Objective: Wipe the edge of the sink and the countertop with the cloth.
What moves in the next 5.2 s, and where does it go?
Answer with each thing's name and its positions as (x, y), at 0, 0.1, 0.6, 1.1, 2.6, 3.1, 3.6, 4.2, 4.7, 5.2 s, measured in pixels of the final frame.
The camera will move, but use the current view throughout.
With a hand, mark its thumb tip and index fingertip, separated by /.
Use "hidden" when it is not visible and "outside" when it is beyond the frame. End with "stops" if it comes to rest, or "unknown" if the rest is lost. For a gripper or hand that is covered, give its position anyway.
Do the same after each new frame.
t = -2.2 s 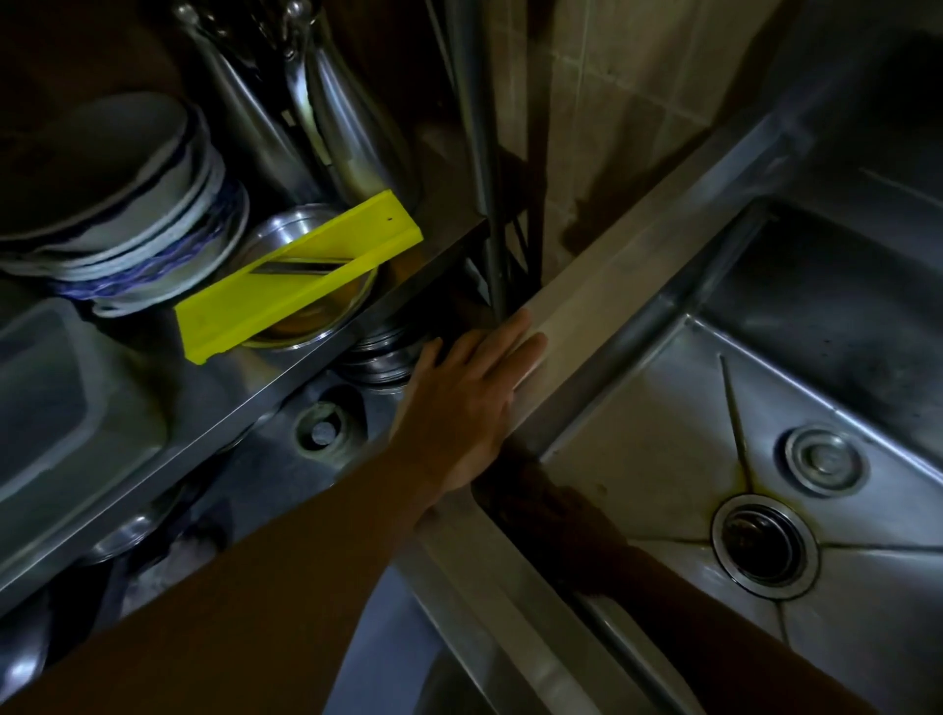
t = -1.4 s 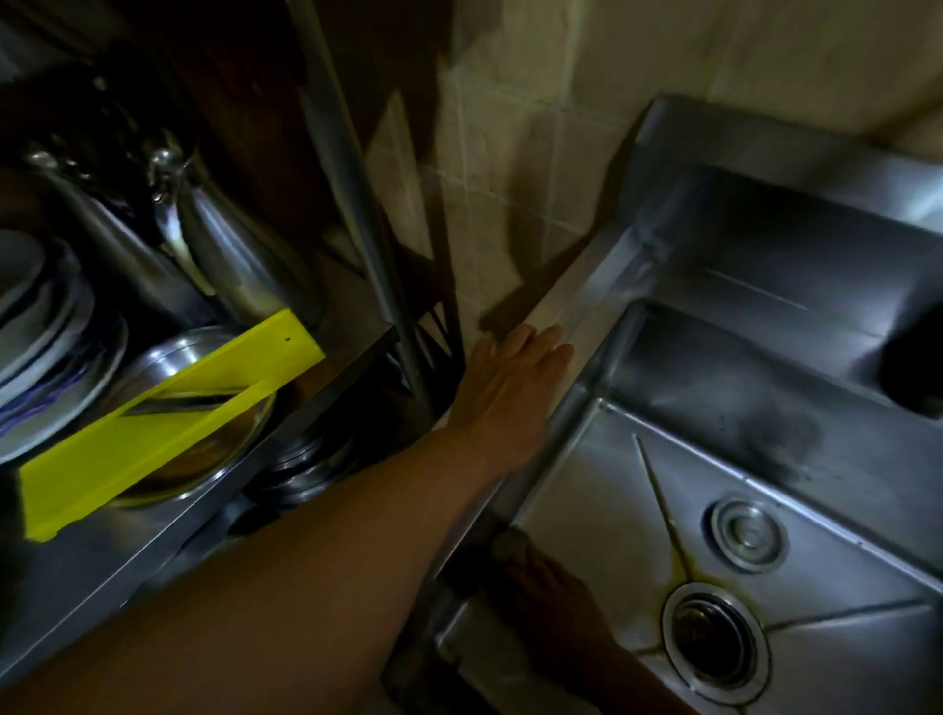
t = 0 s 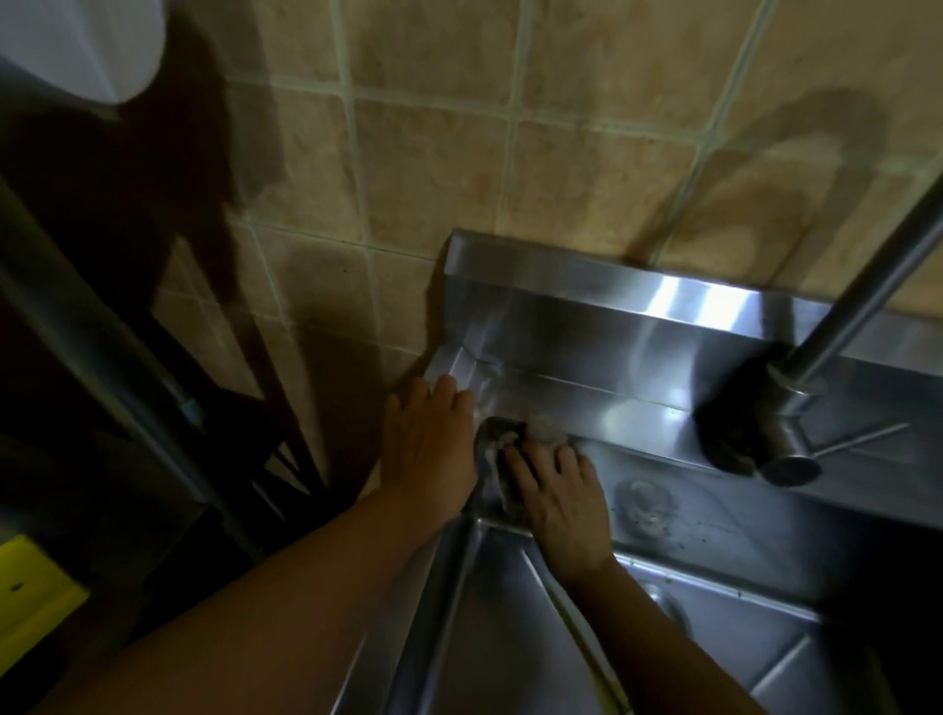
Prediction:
gray cleaning cloth: (519, 450) (586, 464) (523, 462) (683, 518) (537, 545) (604, 575) (741, 594) (756, 522) (729, 508) (887, 561)
left hand: (474, 441)/(476, 391) (476, 444)/(480, 394) (479, 437)/(481, 401) (472, 438)/(478, 401) (474, 437)/(478, 403) (469, 433)/(477, 400) (536, 484)/(570, 427) (689, 522)/(723, 447) (686, 508)/(726, 449) (676, 500)/(721, 451)
right hand: (527, 515)/(521, 456) (586, 514)/(578, 465) (494, 522)/(497, 487) (664, 597)/(660, 556) (513, 574)/(520, 533) (608, 547)/(607, 534) (750, 606)/(774, 580) (757, 540)/(792, 514) (733, 515)/(769, 500) (897, 572)/outside

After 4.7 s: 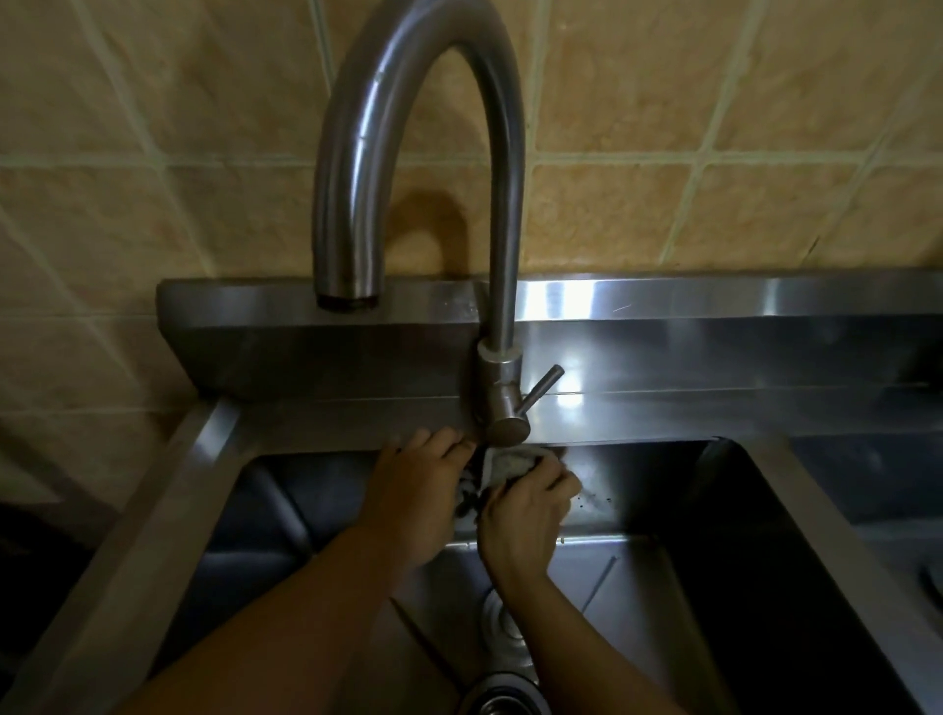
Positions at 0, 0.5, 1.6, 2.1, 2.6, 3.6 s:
gray cleaning cloth: (504, 473) (640, 475) (483, 508) (612, 535) (449, 568) (525, 575)
round metal drain stopper: (507, 622) (507, 622) (507, 622) (507, 622) (496, 654) (479, 690)
left hand: (455, 487)/(480, 423) (446, 483)/(477, 426) (448, 500)/(468, 434) (431, 517)/(463, 448) (403, 504)/(419, 432) (373, 570)/(417, 502)
right hand: (507, 479)/(534, 456) (644, 483)/(683, 481) (461, 508)/(478, 507) (621, 525)/(626, 526) (405, 575)/(446, 533) (531, 574)/(531, 545)

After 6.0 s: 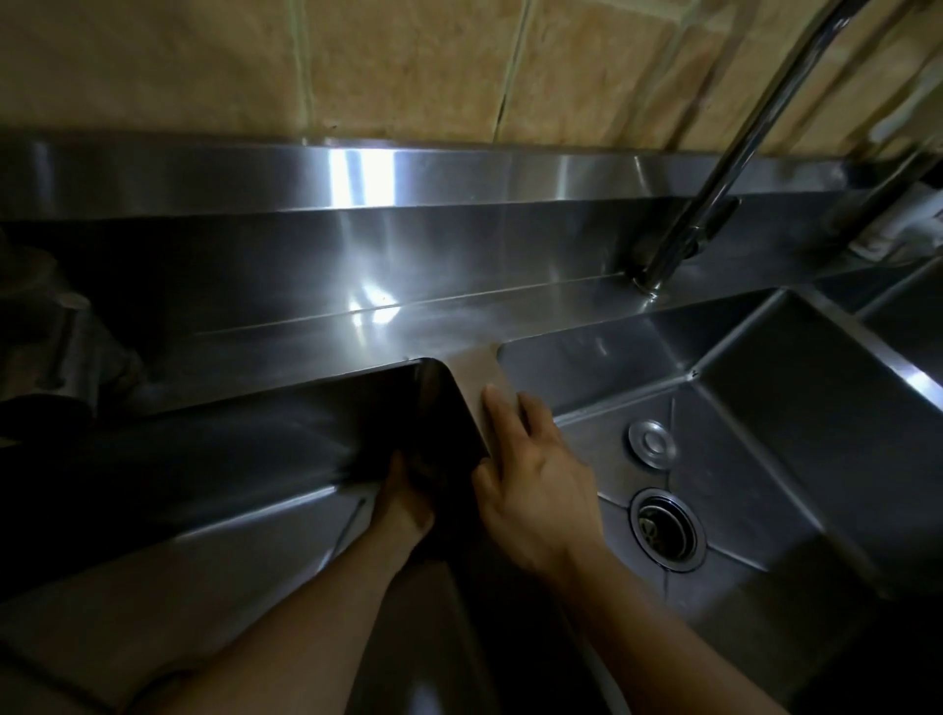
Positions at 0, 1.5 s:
gray cleaning cloth: (432, 486) (472, 563)
left hand: (422, 439)/(421, 443) (467, 546)/(463, 550)
right hand: (473, 454)/(485, 386) (539, 453)/(541, 454)

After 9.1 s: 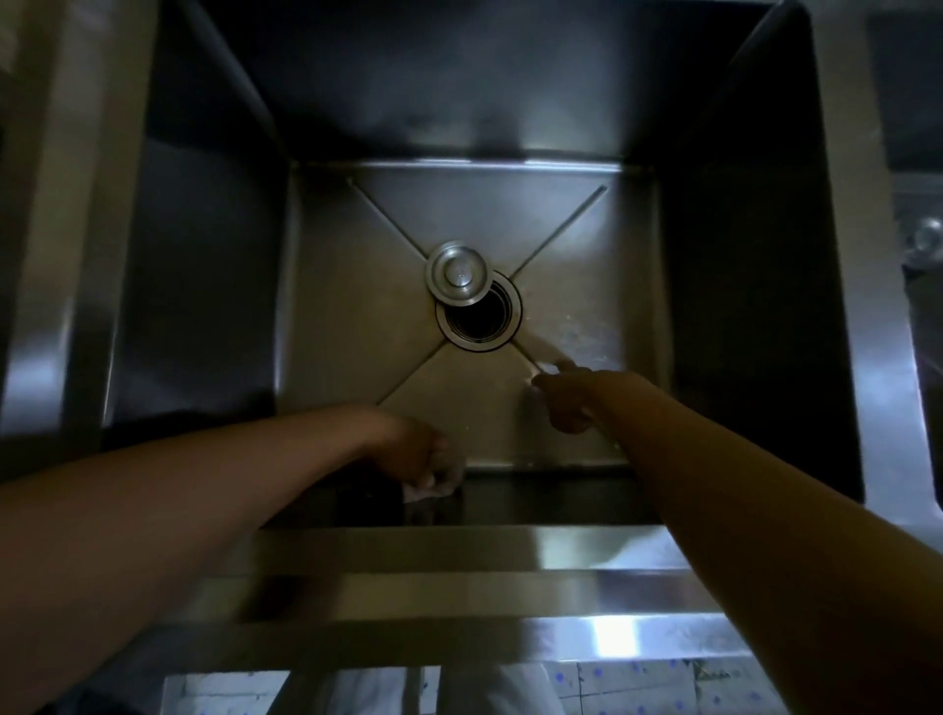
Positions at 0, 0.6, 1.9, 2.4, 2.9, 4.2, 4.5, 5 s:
gray cleaning cloth: (436, 475) (507, 482) (298, 469) (414, 435) (519, 404) (606, 308) (642, 273) (718, 195)
left hand: (428, 477)/(440, 473) (493, 492)/(506, 490) (276, 472)/(293, 480) unknown
right hand: (547, 406)/(538, 370) (567, 387)/(543, 347) (447, 373)/(445, 346) unknown

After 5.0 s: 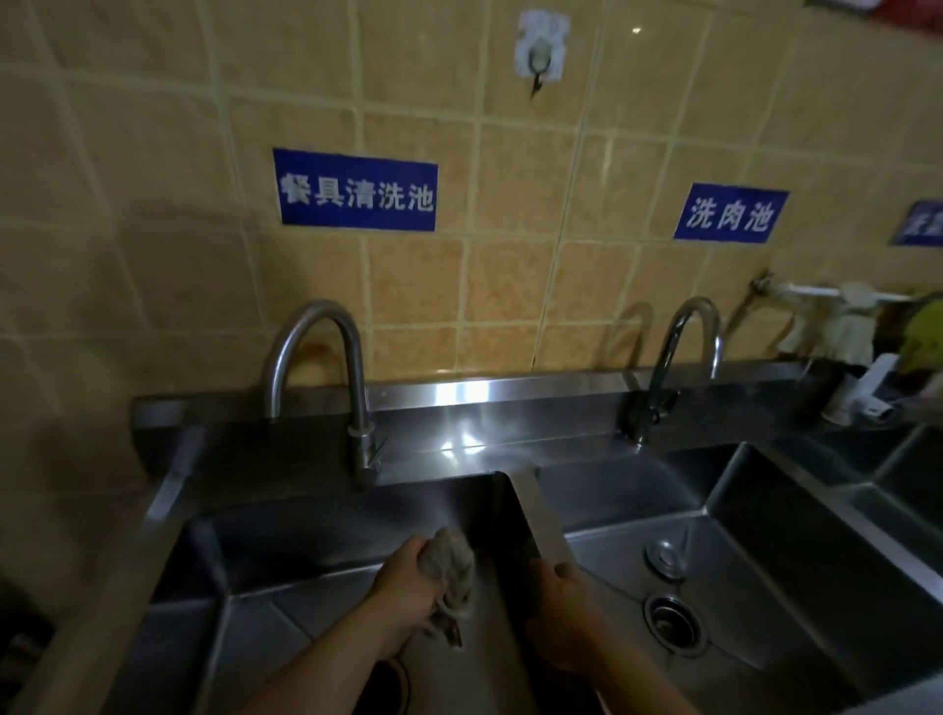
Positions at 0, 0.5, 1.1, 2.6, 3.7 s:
gray cleaning cloth: (446, 579) (429, 596) (485, 590) (235, 565) (380, 529)
left hand: (434, 580)/(443, 559) (421, 591)/(422, 578) (479, 584)/(477, 558) (150, 527)/(176, 521) (323, 438)/(333, 471)
right hand: (533, 612)/(531, 571) (536, 655)/(546, 588) (586, 665)/(582, 586) (322, 574)/(306, 498) (458, 368)/(464, 406)

